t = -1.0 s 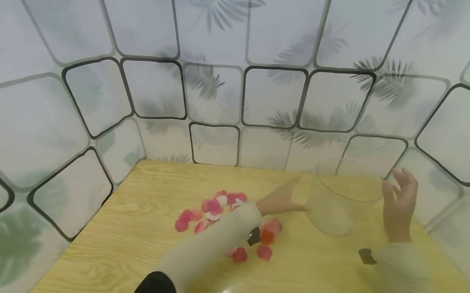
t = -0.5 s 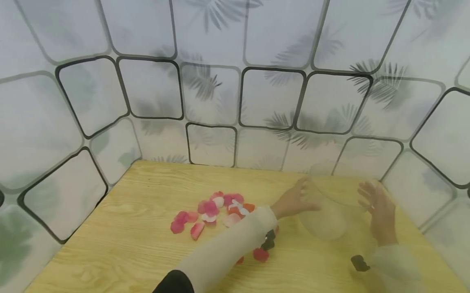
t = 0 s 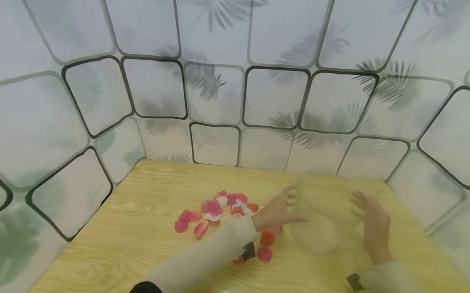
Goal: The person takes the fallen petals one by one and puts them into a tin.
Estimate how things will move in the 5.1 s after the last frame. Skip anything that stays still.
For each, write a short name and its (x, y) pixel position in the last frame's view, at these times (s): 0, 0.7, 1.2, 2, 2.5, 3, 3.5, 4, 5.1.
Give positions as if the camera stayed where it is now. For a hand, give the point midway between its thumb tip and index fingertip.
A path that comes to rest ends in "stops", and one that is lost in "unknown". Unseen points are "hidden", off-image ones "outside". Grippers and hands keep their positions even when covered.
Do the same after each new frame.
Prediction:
pale pink petal: (230, 251) (230, 251) (230, 251) (229, 249) (228, 245) (232, 237) (262, 190) (318, 180) (308, 218)
left hand: (299, 201) (249, 239) (235, 241) (234, 240) (238, 234) (234, 240) (263, 192) (318, 180) (250, 211)
right hand: (361, 194) (323, 213) (323, 217) (316, 219) stops

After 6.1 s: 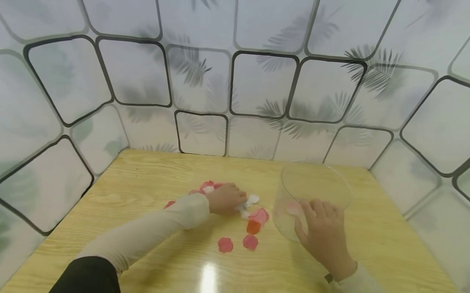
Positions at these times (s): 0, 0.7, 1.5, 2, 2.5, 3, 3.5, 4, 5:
white petal: (242, 205) (244, 202) (284, 160) (292, 186) (300, 210) stops
rose-red petal: (225, 245) (225, 245) (225, 245) (225, 245) (225, 245) (225, 245) (225, 245) (226, 246) (303, 169)
left hand: (240, 206) (238, 198) (283, 159) (310, 170) (304, 169) (259, 197) (227, 248) (225, 244) (301, 169)

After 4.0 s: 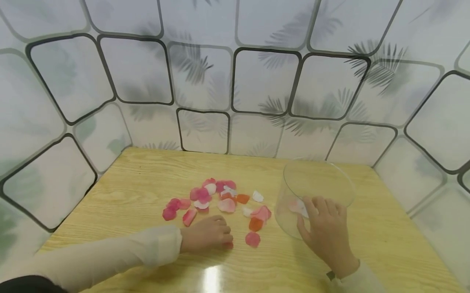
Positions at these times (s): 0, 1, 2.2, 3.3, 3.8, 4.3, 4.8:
rose-red petal: (228, 243) (305, 166) (283, 210) stops
rose-pink petal: (253, 239) (253, 239) (253, 239) (255, 240) (254, 240) (280, 206) (308, 169)
left hand: (228, 242) (304, 167) (281, 191) (258, 246) (251, 244) (272, 188) (305, 168)

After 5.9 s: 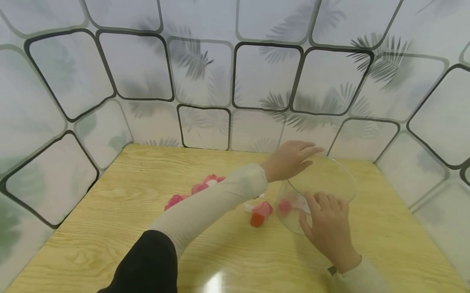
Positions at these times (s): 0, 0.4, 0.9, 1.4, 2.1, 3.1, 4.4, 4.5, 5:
magenta petal: (171, 209) (171, 209) (171, 209) (171, 209) (170, 206) (178, 183) hidden hidden (292, 197)
left hand: (316, 156) (287, 166) (215, 207) (179, 207) (176, 207) (182, 188) (307, 164) (308, 163) (313, 165)

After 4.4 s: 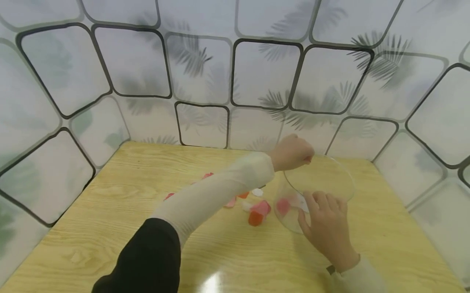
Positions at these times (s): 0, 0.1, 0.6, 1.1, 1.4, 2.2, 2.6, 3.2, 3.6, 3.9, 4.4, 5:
magenta petal: hidden hidden (290, 196) (281, 204) stops
curled coral-pink petal: (188, 213) (188, 213) (188, 213) (188, 213) (188, 213) (188, 213) (188, 213) (191, 213) (193, 214) (194, 215) (239, 192) (301, 159)
left hand: (306, 163) (307, 162) (312, 165) (312, 160) (303, 159) (210, 202) (188, 212) (193, 215) (193, 214) (191, 212) (218, 187) (298, 161)

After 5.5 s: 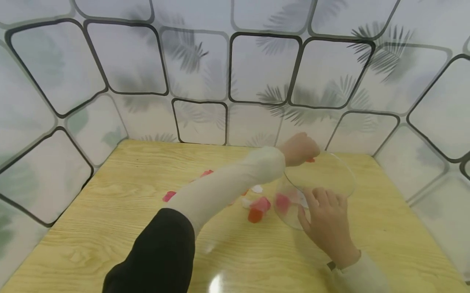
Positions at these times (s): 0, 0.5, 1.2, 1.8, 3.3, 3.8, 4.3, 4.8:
curled coral-pink petal: (310, 160) (289, 188) stops
orange petal: (255, 215) (255, 215) (255, 215) (255, 215) hidden (320, 169) (313, 174) (306, 180)
left hand: (311, 159) (305, 161) (288, 161) (254, 215) (263, 180) (318, 169) unknown

